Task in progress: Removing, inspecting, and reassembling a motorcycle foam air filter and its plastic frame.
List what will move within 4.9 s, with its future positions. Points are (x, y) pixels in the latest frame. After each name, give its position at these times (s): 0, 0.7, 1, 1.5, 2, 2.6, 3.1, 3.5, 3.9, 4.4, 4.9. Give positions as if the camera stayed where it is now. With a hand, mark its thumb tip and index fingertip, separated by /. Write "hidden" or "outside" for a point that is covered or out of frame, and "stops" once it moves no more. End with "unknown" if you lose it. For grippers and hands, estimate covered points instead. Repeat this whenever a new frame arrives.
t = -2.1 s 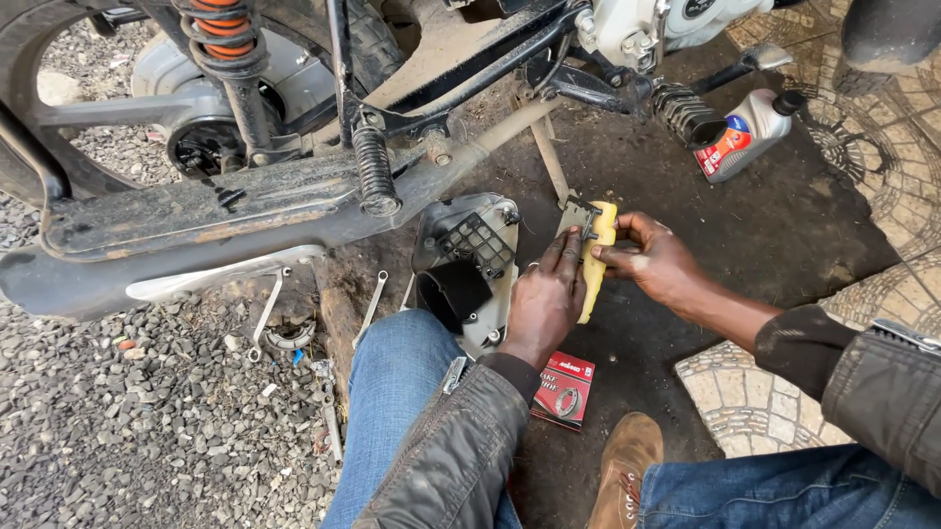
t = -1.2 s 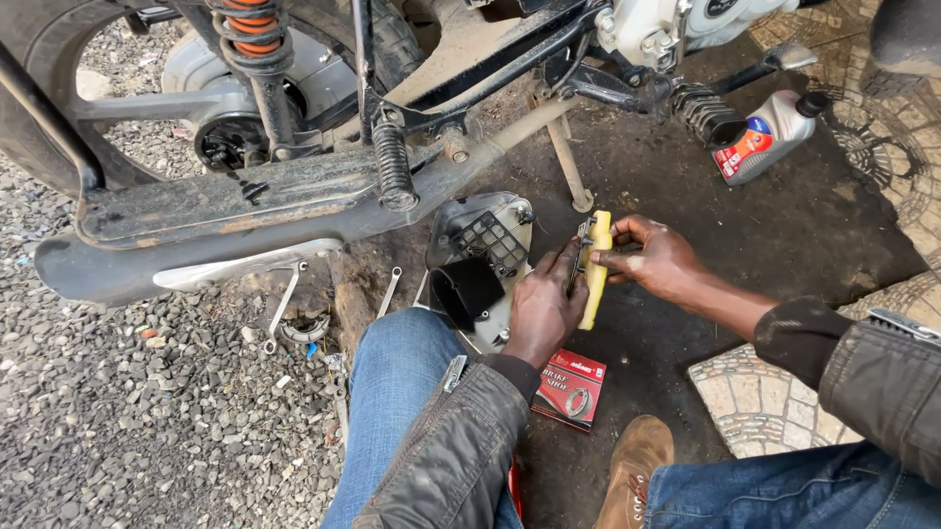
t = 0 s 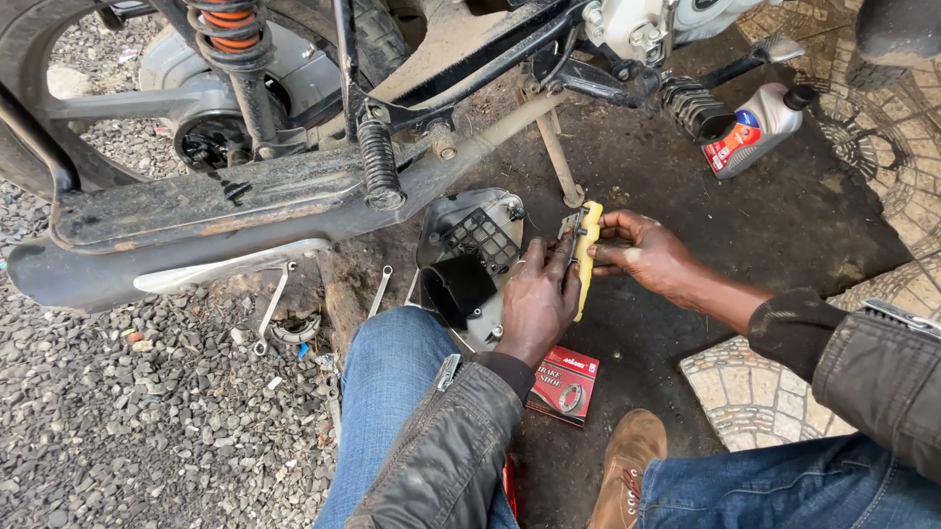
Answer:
yellow foam air filter with backing frame: (585, 259) (589, 268) (598, 262) (613, 277) (609, 289) (607, 307) (607, 299) (592, 282) (592, 289) (585, 294) (586, 275)
left hand: (573, 269)/(571, 232) (553, 256)/(545, 237) (554, 253)/(550, 230) (577, 268)/(575, 237) (579, 247)/(581, 248) (572, 249)/(578, 256) (572, 250)/(580, 259) (555, 247)/(561, 240) (581, 247)/(566, 242) (590, 249)/(566, 245) (557, 233)/(535, 226)
right hand: (588, 253)/(589, 230) (600, 228)/(592, 212) (625, 177)/(616, 194) (610, 221)/(605, 206) (598, 232)/(597, 215) (589, 241)/(587, 230) (594, 237)/(592, 240) (603, 247)/(603, 236) (593, 252)/(594, 244) (591, 259)/(587, 251) (596, 247)/(590, 230)

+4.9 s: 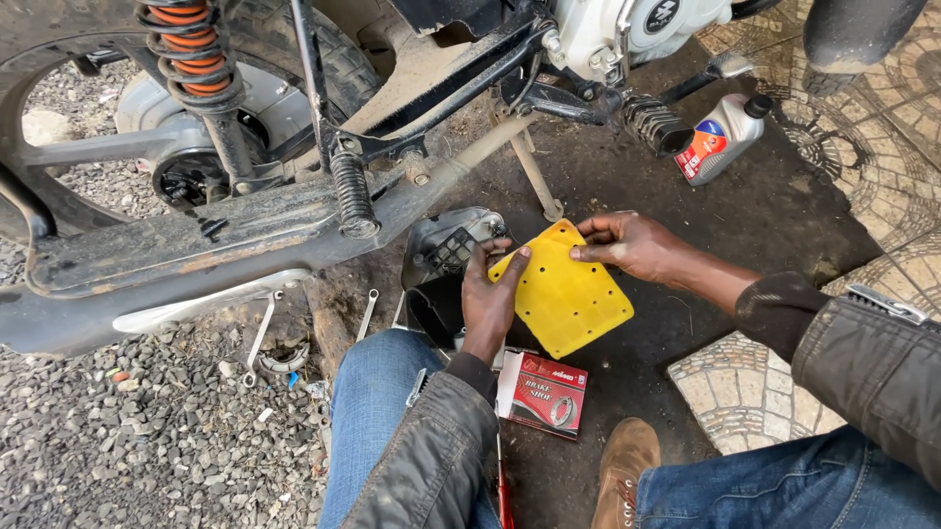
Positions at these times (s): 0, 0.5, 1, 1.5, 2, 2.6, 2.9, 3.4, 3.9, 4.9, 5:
yellow foam air filter with backing frame: (563, 288) (570, 298) (572, 305) (565, 316) (555, 290) (559, 295) (575, 305) (572, 300) (561, 296) (555, 274) (556, 277)
left hand: (530, 249)/(510, 243) (544, 260)/(537, 257) (549, 260)/(540, 262) (543, 257)/(529, 274) (520, 243)/(520, 266) (530, 258)/(517, 239) (543, 268)/(531, 245) (542, 264)/(516, 245) (553, 266)/(531, 237) (536, 251)/(509, 241) (534, 249)/(520, 246)
right hand: (571, 260)/(564, 244) (571, 244)/(569, 242) (564, 253)/(570, 257) (552, 252)/(552, 252) (554, 283)/(553, 266) (552, 279)/(549, 271) (556, 259)/(553, 257) (558, 265)/(556, 256) (563, 279)/(560, 266) (565, 260)/(564, 245) (560, 264)/(562, 253)

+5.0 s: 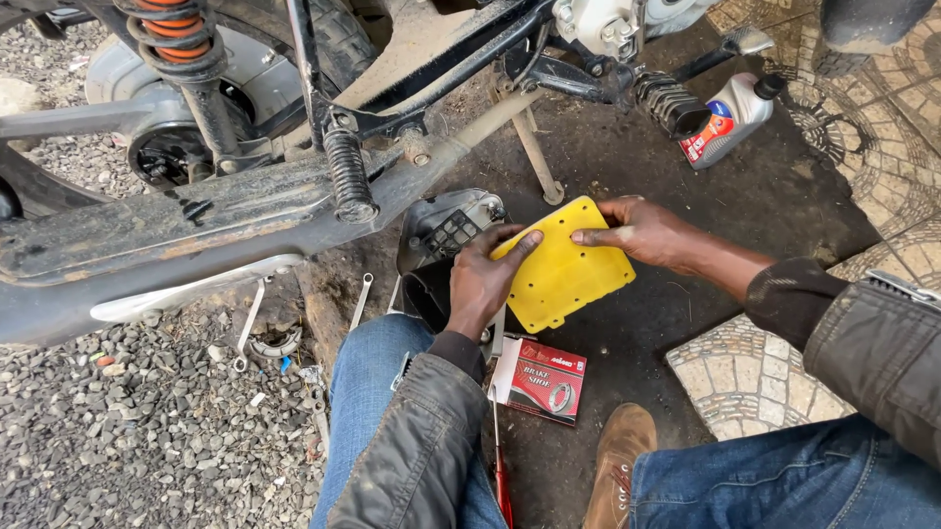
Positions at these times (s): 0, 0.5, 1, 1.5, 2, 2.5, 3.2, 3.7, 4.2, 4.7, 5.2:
yellow foam air filter with backing frame: (562, 264) (568, 281) (572, 285) (572, 287) (574, 294) (572, 303) (574, 291) (574, 291) (562, 284) (562, 282) (558, 295)
left hand: (540, 236)/(524, 231) (548, 251)/(540, 247) (544, 246)/(544, 241) (547, 243)/(542, 248) (556, 243)/(546, 246) (553, 241)/(549, 255) (564, 264)/(551, 241) (570, 270)/(550, 242) (574, 271)/(536, 235) (567, 262)/(525, 226) (560, 256)/(538, 229)

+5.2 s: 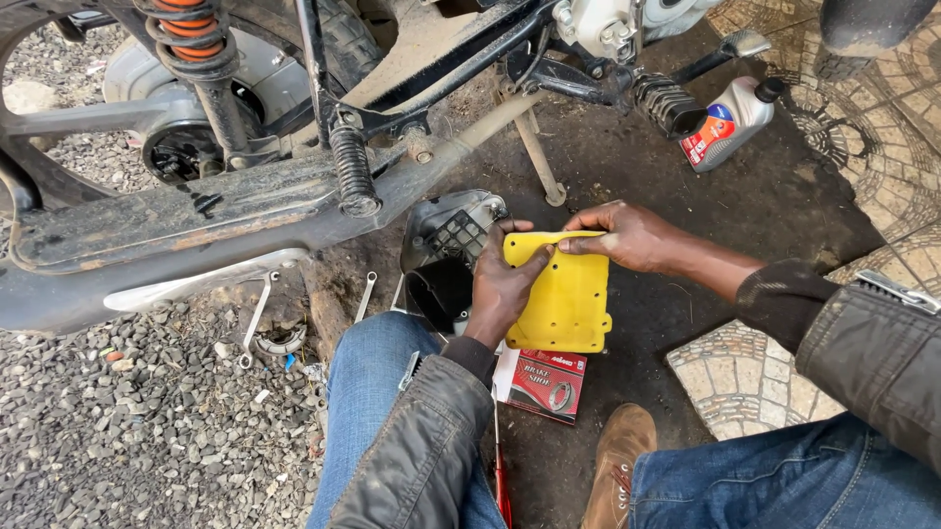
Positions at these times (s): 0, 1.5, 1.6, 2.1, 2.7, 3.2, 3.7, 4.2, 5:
left hand: (560, 252)/(538, 227) (554, 250)/(547, 243) (555, 244)/(549, 239) (546, 242)/(544, 247) (555, 256)/(517, 217) (548, 244)/(521, 230) (558, 262)/(533, 242) stops
right hand: (564, 252)/(557, 249) (561, 250)/(558, 246) (562, 248)/(559, 245) (555, 241)/(555, 245) (570, 270)/(563, 258) (569, 255)/(568, 232) (564, 279)/(563, 257) (569, 272)/(568, 252) (570, 256)/(567, 250)

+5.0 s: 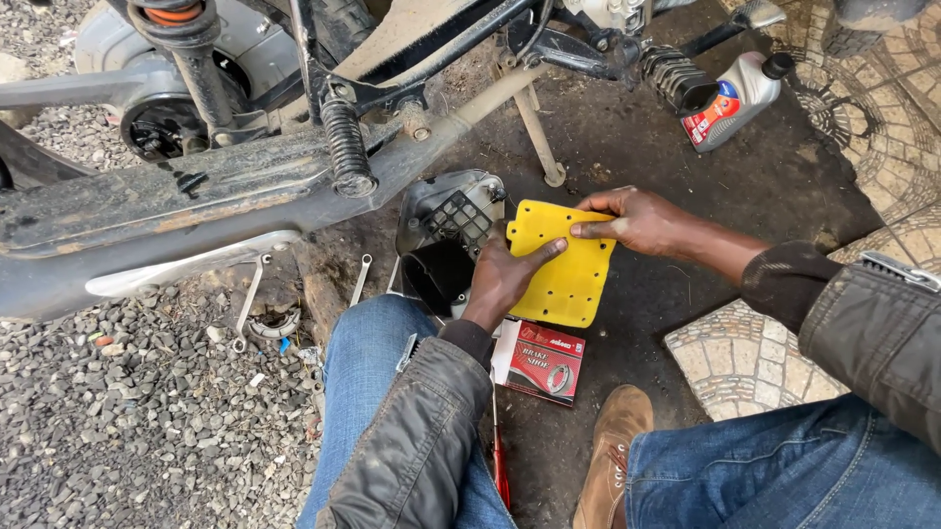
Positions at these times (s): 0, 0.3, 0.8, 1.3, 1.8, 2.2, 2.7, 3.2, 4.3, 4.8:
yellow foam air filter with backing frame: (560, 264) (560, 271) (566, 266) (558, 255) (554, 253) (550, 240) (553, 232) (571, 232) (458, 236) (436, 241)
left hand: (578, 241)/(529, 228) (564, 234)/(537, 221) (554, 230)/(546, 217) (521, 210)/(524, 205) (512, 213)/(519, 210) (500, 211)/(505, 206) (510, 208)/(511, 208) (554, 236)/(546, 230) (455, 250)/(438, 241) (439, 246)/(413, 240)
right hand: (573, 238)/(569, 232) (567, 242)/(566, 239) (573, 233)/(574, 231) (575, 240)/(574, 208) (586, 212)/(579, 204) (585, 213)/(576, 208) (580, 220)/(577, 214) (582, 225)/(578, 215) (499, 247)/(481, 232) (492, 251)/(486, 227)

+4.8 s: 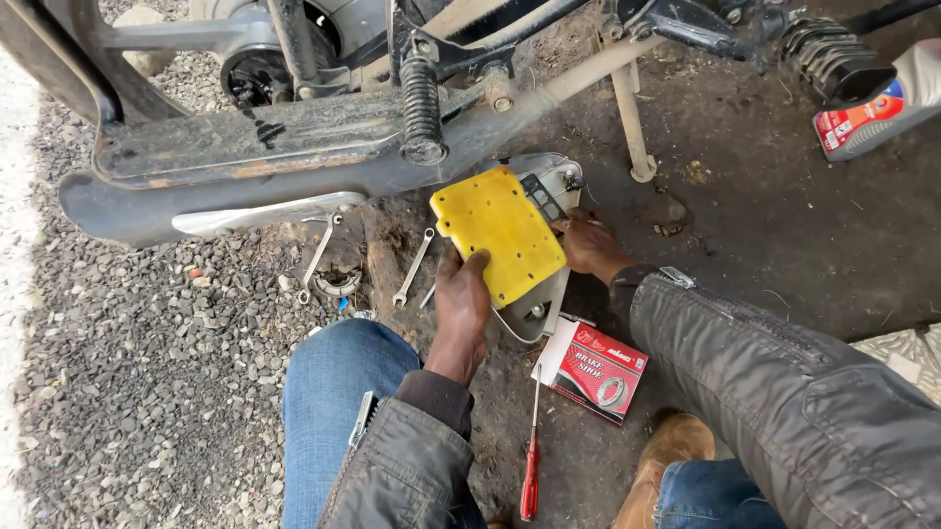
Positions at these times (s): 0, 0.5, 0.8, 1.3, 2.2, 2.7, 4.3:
yellow foam air filter with backing frame: (498, 235) (506, 237) (506, 233) (508, 219) (541, 205) (556, 207) (578, 219)
dark plastic grid frame: (535, 204) (544, 211) (555, 192) (637, 167) (651, 125) (639, 146) (577, 222)
left hand: (500, 242)/(475, 231) (505, 241)/(473, 236) (504, 236)/(474, 230) (500, 227)/(478, 221) (525, 223)/(505, 204) (533, 232)/(522, 208) (546, 203)/(551, 210)
right hand: (558, 250)/(555, 223) (563, 226)/(569, 212) (594, 211)/(588, 198) (681, 150)/(672, 145) (708, 82)/(680, 47) (684, 117)/(682, 100) (614, 195)/(638, 175)

